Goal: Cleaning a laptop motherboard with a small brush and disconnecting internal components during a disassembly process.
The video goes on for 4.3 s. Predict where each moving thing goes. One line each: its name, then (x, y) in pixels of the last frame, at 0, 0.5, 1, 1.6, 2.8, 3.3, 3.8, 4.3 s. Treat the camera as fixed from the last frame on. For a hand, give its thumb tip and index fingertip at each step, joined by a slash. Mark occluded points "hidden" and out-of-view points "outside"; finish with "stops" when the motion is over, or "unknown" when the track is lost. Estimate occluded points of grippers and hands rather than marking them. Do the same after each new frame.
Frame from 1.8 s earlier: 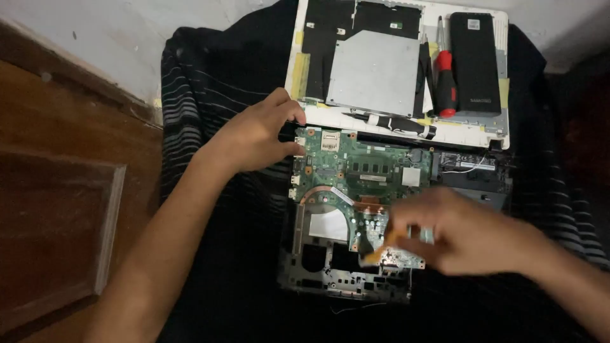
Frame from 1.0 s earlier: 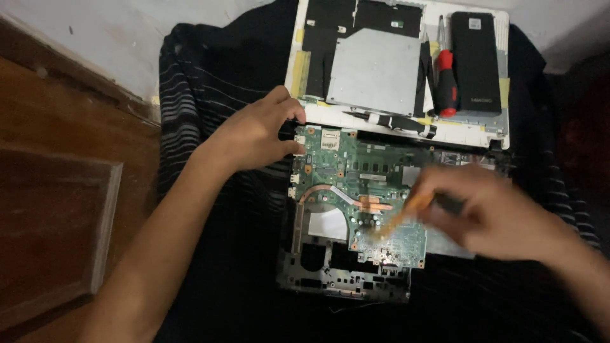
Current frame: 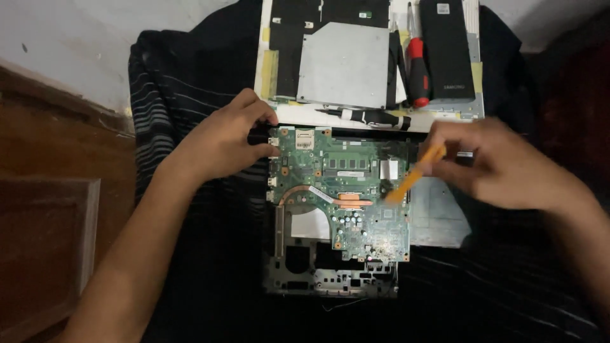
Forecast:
small orange-handled brush: (416, 174) (427, 196) (437, 131) (434, 131) (422, 182) outside outside outside
left hand: (277, 152)/(273, 130) (277, 151)/(275, 127) (276, 151)/(273, 127) (277, 151)/(273, 129) (276, 165)/(259, 147) (285, 178)/(269, 169) (284, 179)/(269, 169) (278, 179)/(264, 174)
right hand: (425, 173)/(424, 173) (436, 194)/(431, 194) (448, 130)/(459, 129) (448, 130)/(467, 137) (413, 199)/(418, 188) outside outside outside

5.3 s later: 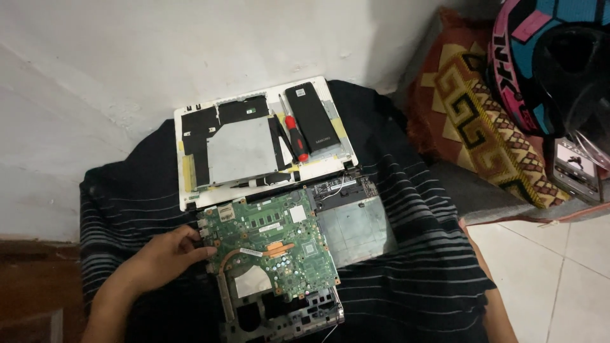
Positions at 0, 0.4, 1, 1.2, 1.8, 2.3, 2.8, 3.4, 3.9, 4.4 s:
green laptop motherboard: (272, 239) (272, 238) (270, 237) (265, 238) (267, 236) (257, 242) (281, 150) (225, 197) (235, 167) (256, 175)
small orange-handled brush: hidden hidden (338, 241) (315, 231) (328, 214) (323, 221) (383, 174) (350, 175) (346, 180) (342, 185)
left hand: (213, 248)/(203, 253) (213, 248)/(202, 253) (214, 253)/(198, 258) (212, 257)/(199, 259) (215, 260)/(206, 256) (188, 245)/(187, 245) (145, 234)/(160, 220) (66, 240)/(137, 170) (178, 220)/(187, 201) (221, 203)/(215, 219)
right hand: (461, 217)/(452, 216) (459, 219)/(451, 218) (334, 263)/(335, 231) (308, 254)/(318, 228) (315, 236)/(324, 209) (305, 240)/(315, 239) (340, 173)/(358, 178) (323, 163)/(307, 140) (363, 102)/(364, 105) (356, 169)/(336, 178)

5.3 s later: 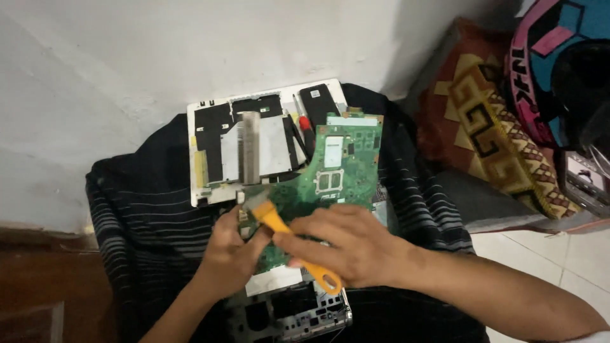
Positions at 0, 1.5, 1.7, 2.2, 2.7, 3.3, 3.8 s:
green laptop motherboard: (326, 191) (337, 210) (334, 197) (295, 184) (285, 173) (275, 165) (266, 169)
small orange-handled brush: (293, 239) (300, 256) (306, 232) (294, 289) (326, 242) (351, 203) (383, 167)
left hand: (273, 224)/(279, 225) (247, 204)/(271, 221) (235, 197)/(257, 186) (232, 199)/(239, 214) (216, 196)/(235, 201) (210, 196)/(219, 185) (214, 201)/(213, 179)
right hand: (286, 259)/(281, 238) (291, 263)/(280, 247) (306, 247)/(288, 233) (290, 299)/(273, 288) (317, 249)/(303, 244) (345, 214)/(325, 201) (377, 173)/(363, 165)

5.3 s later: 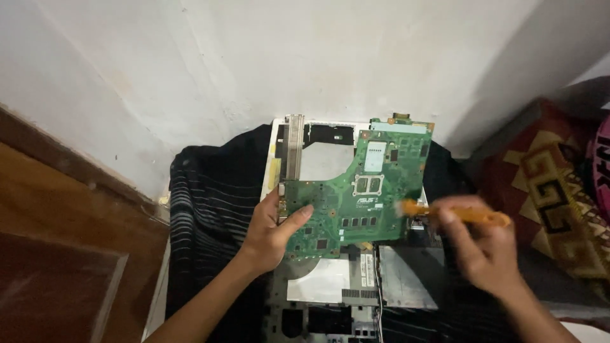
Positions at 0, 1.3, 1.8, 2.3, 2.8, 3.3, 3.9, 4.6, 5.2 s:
green laptop motherboard: (360, 200) (380, 237) (382, 243) (375, 235) (377, 239) (375, 233) (371, 222) (363, 207) (356, 197)
small orange-handled brush: (453, 212) (475, 200) (487, 200) (493, 186) (489, 199) (488, 191) (476, 193) (463, 205) (457, 207)
left hand: (309, 208)/(311, 195) (335, 228)/(344, 215) (339, 232)/(346, 227) (330, 225)/(337, 213) (332, 226)/(341, 213) (331, 223)/(337, 213) (322, 216)/(325, 212) (309, 206)/(315, 192) (299, 199)/(304, 182)
right hand: (449, 213)/(438, 211) (471, 197)/(459, 195) (486, 193)/(469, 189) (495, 183)/(479, 180) (489, 193)/(470, 190) (491, 186)/(471, 186) (481, 187)/(462, 186) (459, 203)/(446, 215) (454, 203)/(442, 213)

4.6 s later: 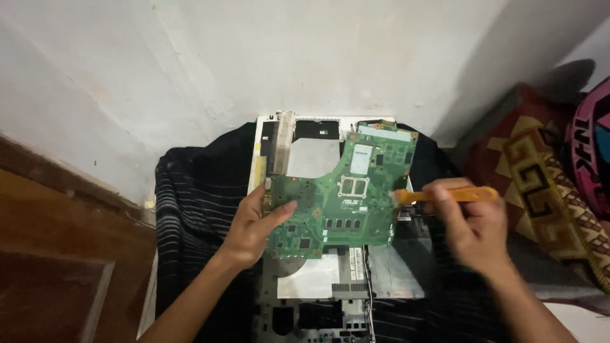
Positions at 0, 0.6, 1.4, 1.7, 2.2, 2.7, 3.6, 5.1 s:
green laptop motherboard: (346, 202) (339, 193) (316, 170) (321, 175) (322, 174) (315, 170) (324, 177) (347, 223)
small orange-handled brush: (444, 195) (439, 198) (449, 202) (452, 194) (434, 209) (444, 202) (417, 211) (453, 187)
left hand: (292, 204)/(298, 189) (282, 197)/(286, 180) (257, 184)/(258, 169) (259, 187)/(260, 172) (261, 187)/(261, 173) (255, 183)/(255, 167) (265, 190)/(265, 177) (300, 218)/(304, 212)
right hand: (441, 193)/(429, 206) (436, 194)/(425, 204) (444, 197)/(433, 211) (448, 192)/(435, 194) (430, 206)/(419, 212) (440, 198)/(428, 199) (411, 209)/(407, 219) (451, 183)/(440, 181)

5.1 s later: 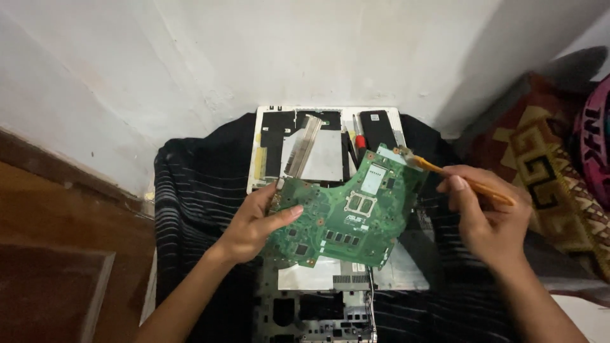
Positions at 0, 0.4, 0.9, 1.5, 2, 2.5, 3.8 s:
green laptop motherboard: (349, 216) (348, 222) (349, 180) (378, 198) (378, 163) (357, 168) (257, 125)
small orange-handled brush: (459, 179) (444, 188) (445, 171) (430, 155) (485, 194) hidden (399, 180)
left hand: (301, 210)/(306, 205) (304, 213)/(309, 207) (297, 225)/(296, 220) (336, 272)/(335, 255) (280, 192)/(252, 141) (276, 183)/(278, 157) (189, 163)/(189, 154)
right hand: (457, 175)/(446, 173) (444, 186)/(432, 182) (460, 163)/(429, 170) (506, 183)/(485, 191) (442, 191)/(438, 180) (435, 192)/(434, 190) (410, 200)/(396, 196)

